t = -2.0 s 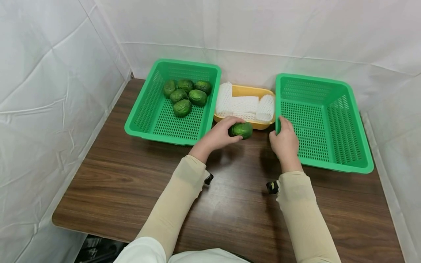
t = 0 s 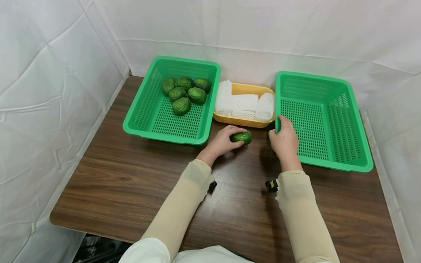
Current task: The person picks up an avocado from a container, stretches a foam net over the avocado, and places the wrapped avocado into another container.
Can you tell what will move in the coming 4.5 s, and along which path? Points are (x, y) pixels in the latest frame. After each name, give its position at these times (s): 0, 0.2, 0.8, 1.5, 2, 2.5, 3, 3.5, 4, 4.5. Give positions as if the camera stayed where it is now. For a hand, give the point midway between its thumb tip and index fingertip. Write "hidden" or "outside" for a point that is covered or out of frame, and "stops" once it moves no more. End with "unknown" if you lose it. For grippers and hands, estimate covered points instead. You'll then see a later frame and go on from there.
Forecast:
left hand: (246, 137) (246, 138) (245, 138) (242, 136) (241, 135) (245, 132) (243, 124) (234, 121) (223, 112) (222, 113)

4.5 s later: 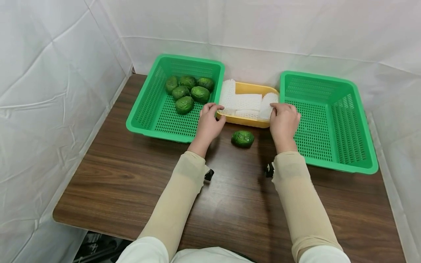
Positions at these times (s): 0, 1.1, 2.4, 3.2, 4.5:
green avocado: (243, 139) (243, 139) (243, 139) (243, 139) (249, 127)
white foam net sleeve: (268, 105) (259, 109) (243, 110) (243, 102) (234, 102)
left hand: (226, 112) (231, 108) (226, 106) (237, 111) (229, 108)
right hand: (273, 106) (279, 104) (259, 114) (250, 112) (252, 124)

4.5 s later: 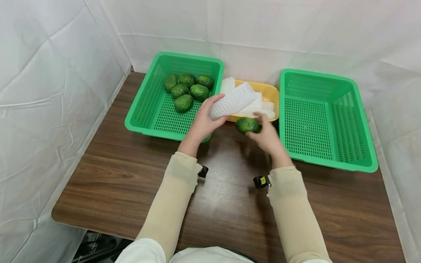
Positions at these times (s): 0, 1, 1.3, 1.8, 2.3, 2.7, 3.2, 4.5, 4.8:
green avocado: (248, 126) (270, 105) (269, 109) (262, 112) (257, 110) (252, 113) (248, 119) (264, 100) (297, 79)
white foam net sleeve: (234, 101) (238, 108) (240, 110) (243, 115) (248, 116) (246, 123) (245, 127) (264, 103) (297, 81)
left hand: (228, 107) (235, 111) (237, 112) (242, 115) (253, 116) (255, 117) (254, 117) (240, 99) (220, 108)
right hand: (252, 123) (271, 107) (271, 109) (267, 111) (266, 106) (262, 106) (255, 114) (266, 100) (295, 80)

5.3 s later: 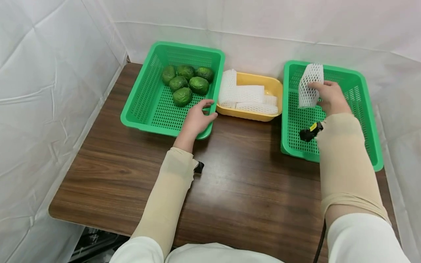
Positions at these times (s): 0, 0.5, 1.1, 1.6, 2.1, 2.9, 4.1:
green avocado: (311, 84) (297, 91) stops
white foam net sleeve: (310, 86) (297, 92) stops
right hand: (314, 82) (299, 92) (297, 91) (296, 93) (305, 71) (283, 105) unknown

